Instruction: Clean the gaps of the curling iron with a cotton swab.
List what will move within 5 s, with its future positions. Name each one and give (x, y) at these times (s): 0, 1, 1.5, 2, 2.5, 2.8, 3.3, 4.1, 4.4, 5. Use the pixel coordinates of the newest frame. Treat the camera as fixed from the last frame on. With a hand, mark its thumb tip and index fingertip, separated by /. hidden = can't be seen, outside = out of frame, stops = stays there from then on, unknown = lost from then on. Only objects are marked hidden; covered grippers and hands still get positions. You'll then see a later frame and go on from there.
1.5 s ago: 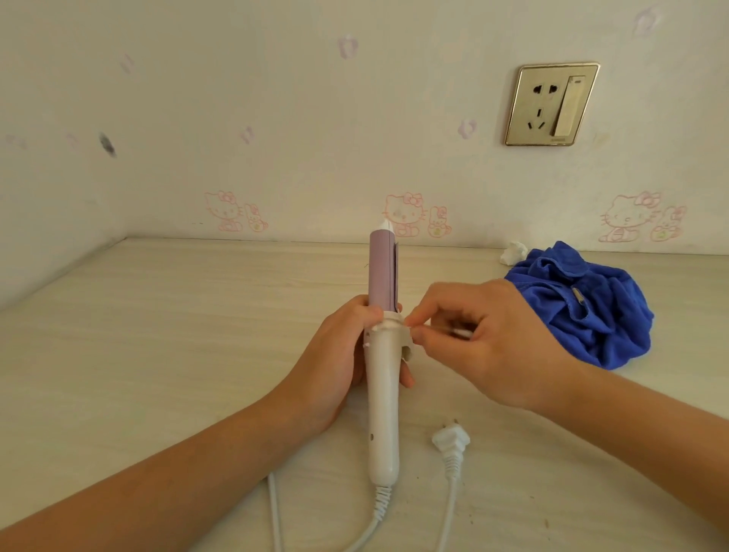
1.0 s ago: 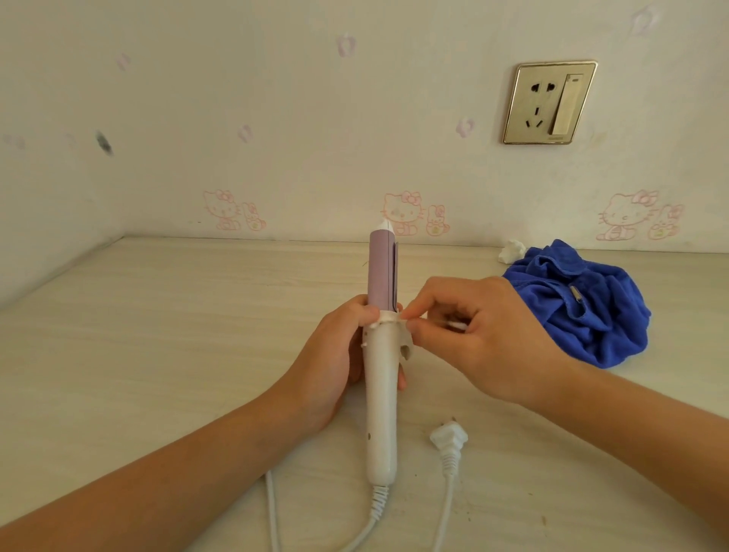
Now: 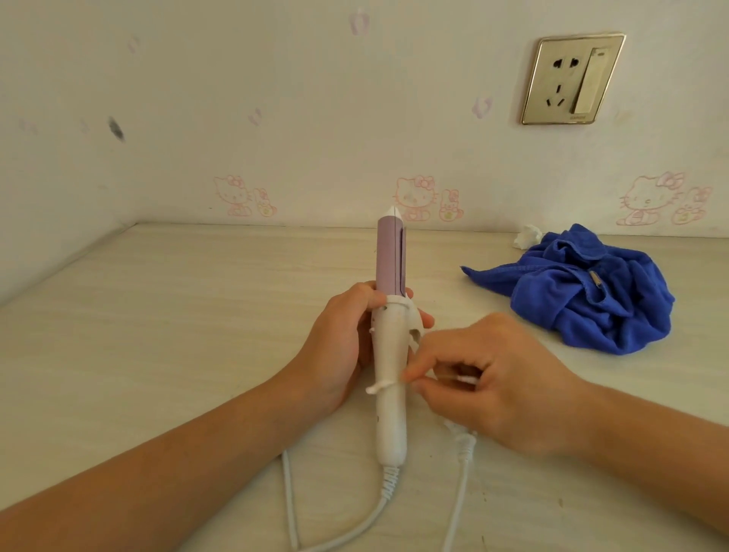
white and purple curling iron: (391, 323) (396, 323) (404, 331) (401, 329) (399, 328) (402, 323) (391, 315) (390, 311) (394, 309) (398, 320)
cotton swab: (415, 380) (420, 377) (432, 334) (432, 334) (438, 324) (432, 338) (428, 358) (420, 423) (427, 364) (451, 310)
left hand: (382, 297)/(417, 297) (383, 298)/(420, 296) (396, 303)/(430, 307) (392, 305)/(427, 307) (391, 303)/(425, 302) (393, 299)/(426, 295) (397, 283)/(419, 277) (390, 279)/(414, 273) (393, 283)/(421, 271) (406, 291)/(419, 285)
right hand: (414, 379)/(409, 387) (418, 374)/(413, 380) (432, 332)/(426, 339) (431, 330)/(428, 338) (436, 326)/(434, 332) (428, 340)/(424, 348) (428, 358)/(423, 365) (424, 416)/(420, 426) (427, 360)/(420, 366) (449, 312)/(447, 319)

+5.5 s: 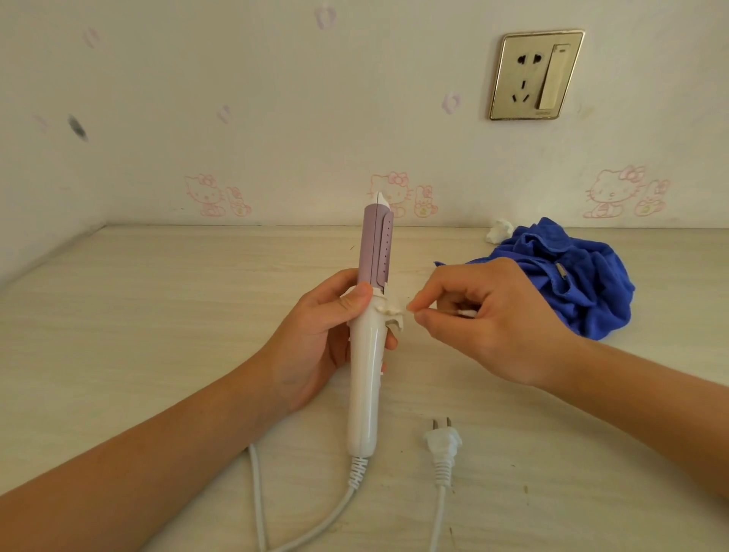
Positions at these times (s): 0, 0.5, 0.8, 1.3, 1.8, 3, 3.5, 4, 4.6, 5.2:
white and purple curling iron: (369, 315) (374, 314) (374, 313) (379, 321) (367, 315) (365, 314) (347, 315) (353, 316) (358, 312) (358, 308)
cotton swab: (419, 311) (417, 311) (416, 307) (414, 302) (407, 315) (404, 298) (403, 299) (393, 328) (391, 324) (383, 359)
left hand: (374, 288)/(391, 281) (372, 285)/(398, 292) (362, 285)/(397, 281) (367, 293)/(402, 290) (357, 291)/(390, 279) (358, 287)/(396, 282) (366, 299)/(385, 286) (370, 297)/(377, 300) (371, 293)/(377, 294) (380, 299)/(391, 280)
right hand: (418, 314)/(417, 321) (416, 308)/(414, 317) (416, 304)/(412, 312) (414, 300)/(409, 306) (404, 318)/(402, 320) (404, 295)/(398, 300) (405, 301)/(405, 304) (390, 330)/(383, 330) (388, 323)/(387, 327) (382, 355)/(375, 357)

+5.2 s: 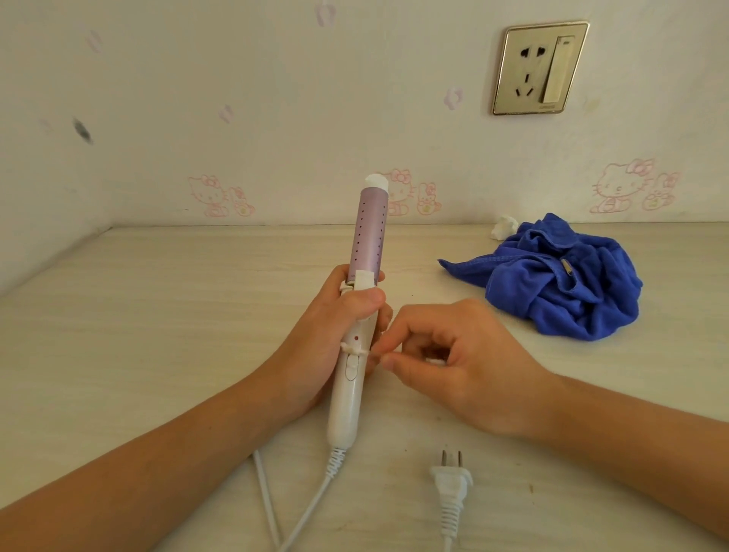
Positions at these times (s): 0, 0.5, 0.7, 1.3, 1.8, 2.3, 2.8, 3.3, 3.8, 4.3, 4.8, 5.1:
white and purple curling iron: (360, 307) (363, 307) (372, 318) (375, 324) (376, 324) (376, 324) (375, 323) (373, 323) stops
cotton swab: (386, 357) (421, 293) (408, 301) (449, 241) (415, 291) (429, 260) (451, 229) (417, 282) (429, 253) (447, 235) (408, 287) (420, 275)
left hand: (383, 298)/(393, 278) (383, 294)/(399, 276) (398, 317)/(411, 295) (397, 323)/(415, 299) (401, 324)/(418, 304) (401, 324)/(416, 301) (387, 294)/(417, 296) (398, 309)/(404, 305) (402, 308)/(403, 310) (398, 337)/(403, 295) (390, 310)/(403, 293) (365, 273)/(415, 310)
right hand: (384, 354)/(378, 356) (417, 290)/(415, 293) (407, 298)/(403, 301) (451, 242)/(440, 241) (418, 290)/(401, 285) (431, 265)/(415, 264) (457, 230)/(440, 230) (418, 285)/(400, 284) (432, 254)/(415, 252) (449, 237)/(433, 236) (411, 289)/(392, 288) (420, 275)/(401, 272)

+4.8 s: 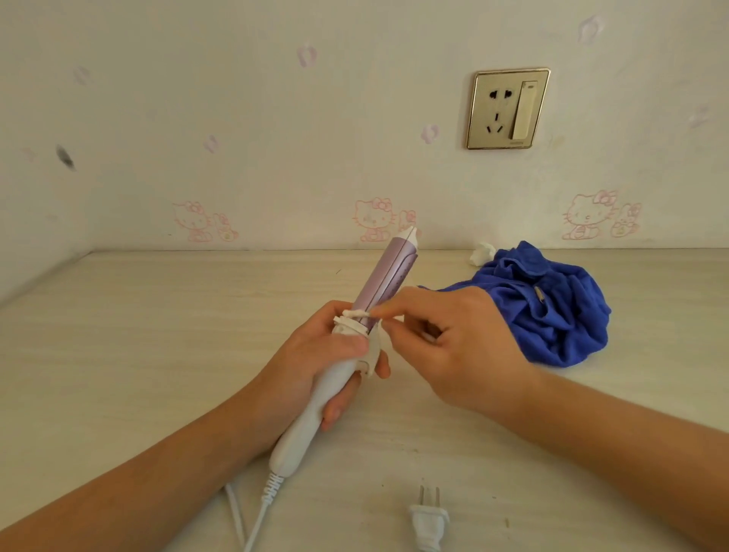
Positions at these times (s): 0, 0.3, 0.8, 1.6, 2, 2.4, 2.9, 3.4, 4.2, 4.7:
cotton swab: (385, 318) (396, 305) (397, 293) (418, 257) (412, 268) (415, 270) (384, 323) (425, 255) (420, 255) (399, 304)
left hand: (367, 340)/(381, 322) (343, 303)/(393, 339) (346, 305)/(387, 340) (338, 296)/(380, 319) (349, 302)/(384, 324) (352, 307)/(384, 328) (345, 300)/(391, 347) (344, 301)/(392, 329) (349, 309)/(384, 336) (377, 328)/(383, 334)
right hand: (388, 319)/(369, 318) (397, 305)/(378, 303) (397, 297)/(378, 295) (423, 259)/(411, 258) (417, 268)/(401, 266) (418, 271)/(402, 270) (385, 319)/(366, 325) (428, 254)/(412, 254) (429, 254)/(415, 256) (399, 304)/(380, 307)

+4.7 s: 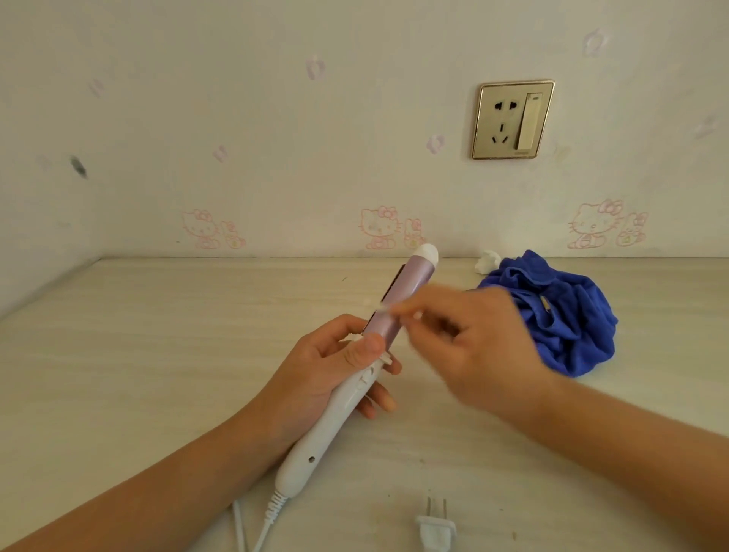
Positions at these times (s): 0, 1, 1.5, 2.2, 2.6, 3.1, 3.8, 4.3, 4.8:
white and purple curling iron: (362, 366) (361, 363) (357, 369) (360, 365) (362, 361) (358, 363) (364, 357) (365, 347) (364, 348)
cotton swab: (406, 314) (437, 267) (409, 313) (420, 300) (415, 305) (403, 316) (405, 312) (442, 269) (407, 318)
left hand: (384, 338)/(389, 343) (383, 361)/(376, 329) (388, 368)/(373, 343) (360, 339)/(370, 330) (383, 355)/(396, 324) (386, 361)/(389, 318) (377, 348)/(393, 307) (370, 335)/(390, 322) (379, 340)/(393, 308)
right hand: (406, 313)/(387, 316) (442, 265)/(427, 265) (410, 313)/(393, 311) (421, 301)/(405, 300) (416, 306)/(400, 304) (405, 315)/(388, 313) (409, 310)/(391, 308) (449, 270)/(440, 271) (406, 319)/(411, 323)

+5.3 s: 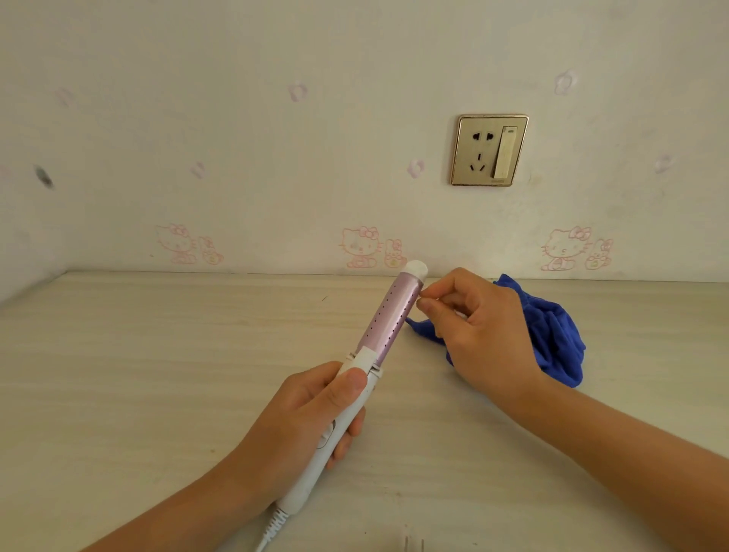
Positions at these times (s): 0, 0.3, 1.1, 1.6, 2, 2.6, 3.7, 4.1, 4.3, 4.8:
cotton swab: (421, 297) (388, 341) (399, 327) (400, 341) (394, 361) (434, 319) (390, 363) (396, 358) (443, 315) (409, 357)
left hand: (360, 370)/(366, 400) (362, 377)/(369, 386) (361, 375)/(372, 389) (361, 378)/(365, 400) (361, 379)/(370, 400) (367, 385)/(378, 404) (350, 372)/(375, 397) (346, 368)/(373, 396) (359, 378)/(381, 402) (346, 362)/(376, 395)
right hand: (425, 296)/(426, 304) (386, 340)/(395, 348) (404, 330)/(406, 338) (404, 345)/(408, 354) (397, 365)/(396, 371) (436, 322)/(433, 329) (391, 372)/(391, 381) (397, 367)/(399, 374) (450, 323)/(447, 332) (414, 358)/(416, 368)

